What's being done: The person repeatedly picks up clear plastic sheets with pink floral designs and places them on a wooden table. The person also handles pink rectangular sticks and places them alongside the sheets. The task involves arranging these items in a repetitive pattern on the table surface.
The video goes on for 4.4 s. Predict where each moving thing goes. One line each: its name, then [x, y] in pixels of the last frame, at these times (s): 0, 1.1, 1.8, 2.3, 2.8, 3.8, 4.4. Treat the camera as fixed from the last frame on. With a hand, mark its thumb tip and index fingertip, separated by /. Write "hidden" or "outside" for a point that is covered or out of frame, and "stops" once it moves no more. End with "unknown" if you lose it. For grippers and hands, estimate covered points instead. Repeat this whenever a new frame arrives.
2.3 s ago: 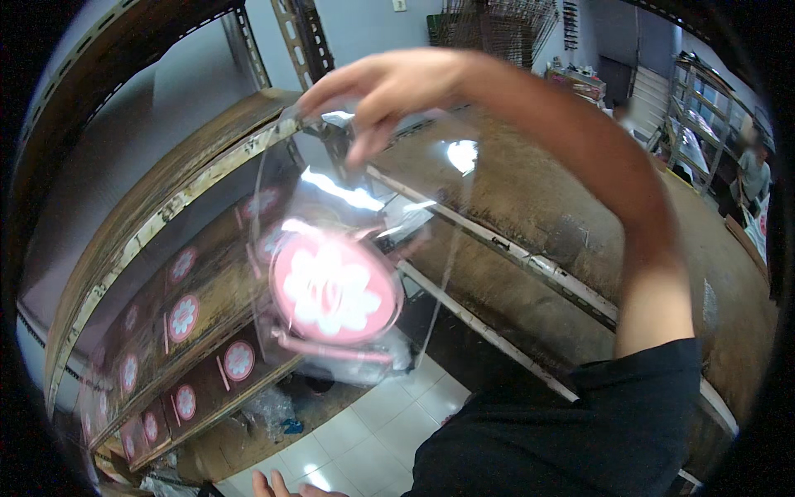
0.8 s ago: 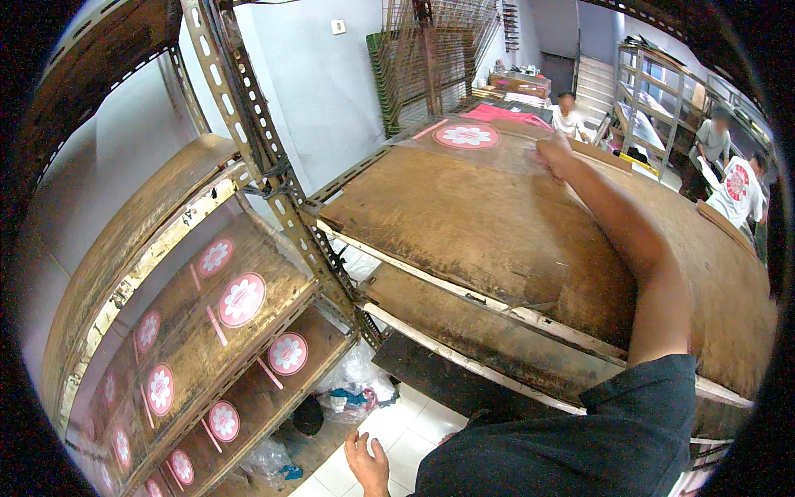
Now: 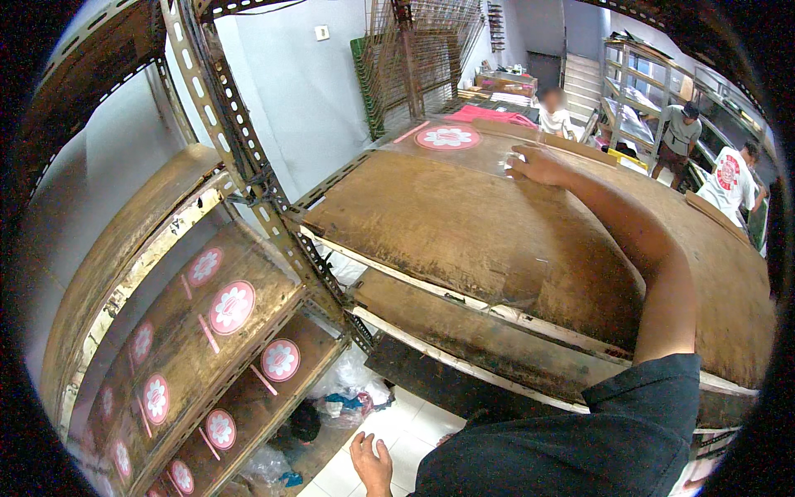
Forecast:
left hand: [381, 444]/[373, 438] [394, 449]/[386, 443] [379, 467]/[375, 459] outside unknown
right hand: [508, 161]/[513, 149] [508, 157]/[516, 141] [500, 155]/[507, 134] [455, 207]/[439, 179] [445, 292]/[428, 261] [439, 302]/[419, 268] [432, 311]/[415, 279]

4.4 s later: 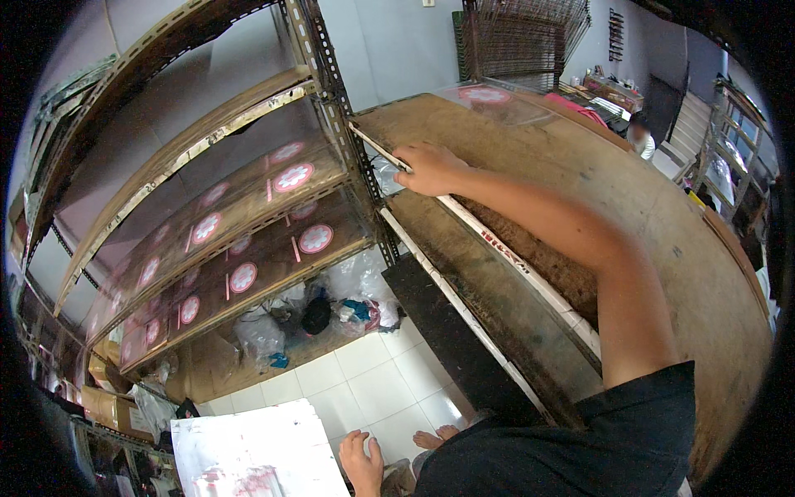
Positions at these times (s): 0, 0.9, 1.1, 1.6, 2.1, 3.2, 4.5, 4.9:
clear plastic sheet with pink flower print: [488, 97] [488, 97] [488, 97] [488, 97] [488, 97] [488, 97] [471, 133] [466, 124]
left hand: [373, 440]/[366, 435] [370, 455]/[362, 448] [364, 467]/[352, 459] outside outside [364, 475]/[348, 469] [381, 387]/[379, 381] [383, 386]/[381, 381]
right hand: [397, 178]/[400, 160] [402, 172]/[400, 150] [393, 170]/[394, 150] [420, 138]/[414, 123] [387, 155]/[383, 139] [402, 163]/[405, 140] [545, 133]/[549, 121] [521, 141]/[527, 135]

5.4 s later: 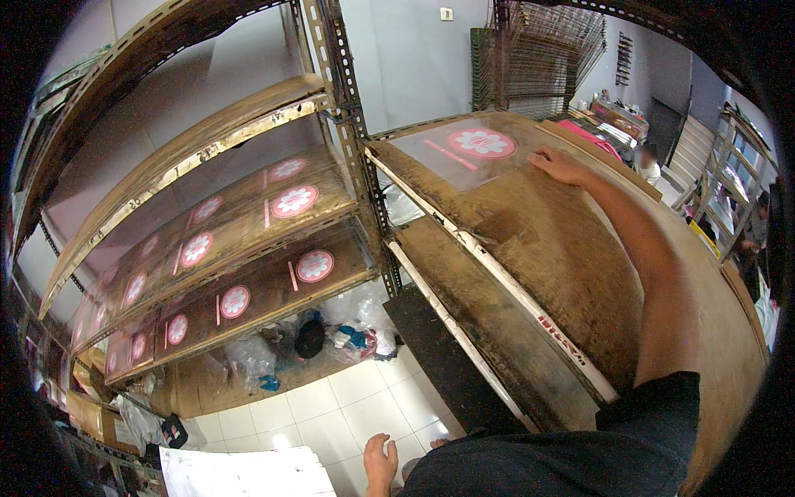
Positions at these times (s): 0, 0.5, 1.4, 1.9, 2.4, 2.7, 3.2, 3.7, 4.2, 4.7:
clear plastic sheet with pink flower print: hidden hidden hidden hidden hidden hidden hidden outside outside [275, 484]
left hand: [392, 443]/[388, 437] [393, 445]/[389, 439] [396, 443]/[391, 438] [399, 442]/[395, 437] [402, 444]/[398, 438] [397, 448]/[392, 442] [383, 468]/[375, 464] outside outside outside
right hand: [529, 159]/[535, 156] [524, 156]/[531, 154] [524, 153]/[537, 160] [519, 153]/[534, 161] [515, 151]/[531, 157] [520, 152]/[532, 154] [522, 131]/[520, 122] [269, 369]/[233, 349] outside [274, 479]/[279, 458]

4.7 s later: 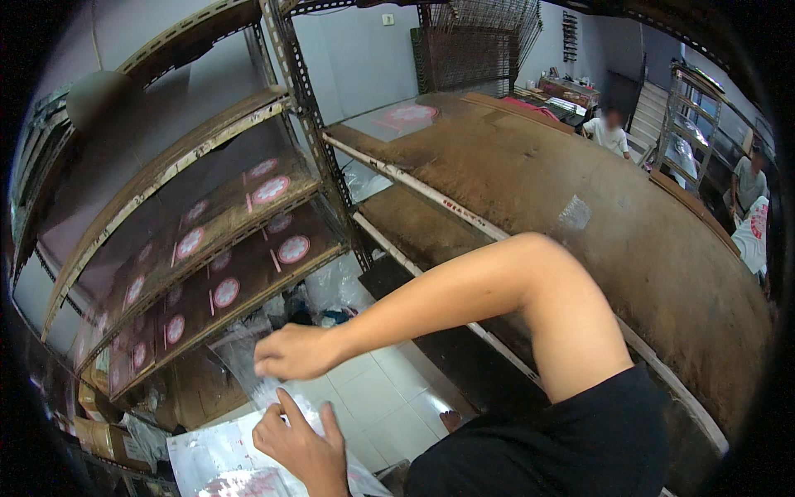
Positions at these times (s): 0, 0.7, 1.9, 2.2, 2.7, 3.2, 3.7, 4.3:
clear plastic sheet with pink flower print: [405, 117] [405, 117] [398, 126] [398, 128] [395, 128] [386, 127] [393, 129] [401, 120]
clear plastic sheet with pink flower print: [263, 400] [465, 161] [494, 160] stops
left hand: [315, 411]/[283, 397] [323, 342]/[309, 327] [460, 121]/[454, 121] [454, 118]/[452, 119] [456, 119]/[453, 119] [445, 100]/[441, 101] [459, 118]/[452, 118] [396, 141]/[391, 140]
right hand: [259, 372]/[264, 365] [524, 110]/[520, 101] [561, 145]/[557, 123] [560, 145]/[556, 124] [552, 143]/[551, 122] stops

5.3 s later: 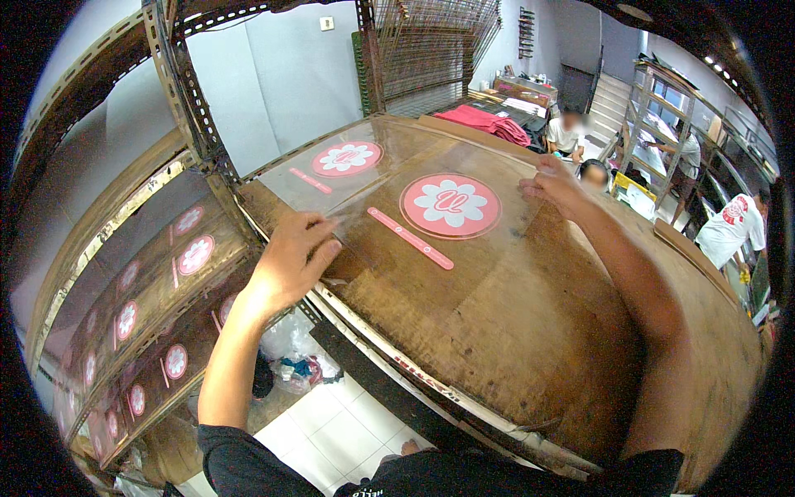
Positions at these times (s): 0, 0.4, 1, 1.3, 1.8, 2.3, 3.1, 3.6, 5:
left hand: [332, 247]/[328, 226] [339, 263]/[336, 243] [339, 259]/[336, 241] [320, 341]/[307, 314] outside outside outside unknown
right hand: [532, 180]/[534, 158] [526, 181]/[530, 155] [527, 171]/[531, 148] [527, 133]/[529, 101] outside outside outside outside [636, 243]/[635, 213]

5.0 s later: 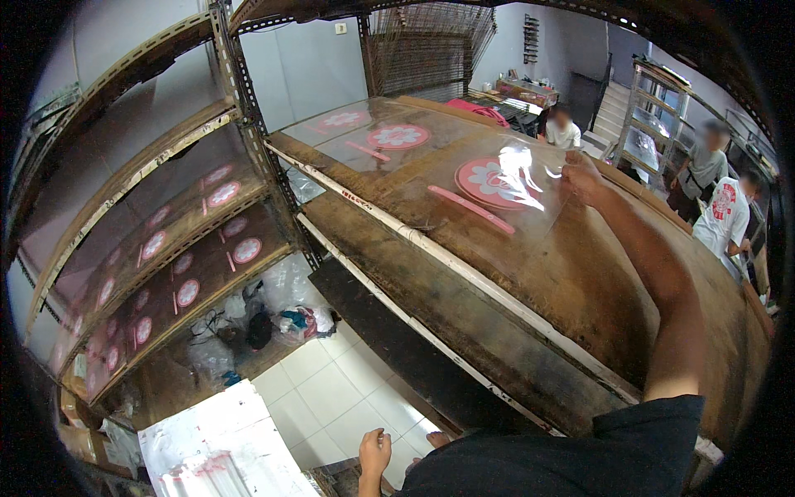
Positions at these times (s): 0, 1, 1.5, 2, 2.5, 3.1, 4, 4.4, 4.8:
left hand: [387, 436]/[382, 431] [400, 453]/[395, 450] [402, 453]/[398, 450] [405, 457]/[400, 454] [417, 460]/[411, 457] [414, 461]/[409, 459] outside outside outside
right hand: [564, 175]/[565, 155] [555, 168]/[560, 146] [545, 188]/[551, 170] [541, 188]/[548, 176] [539, 187]/[546, 174] [539, 183]/[547, 168] outside outside outside

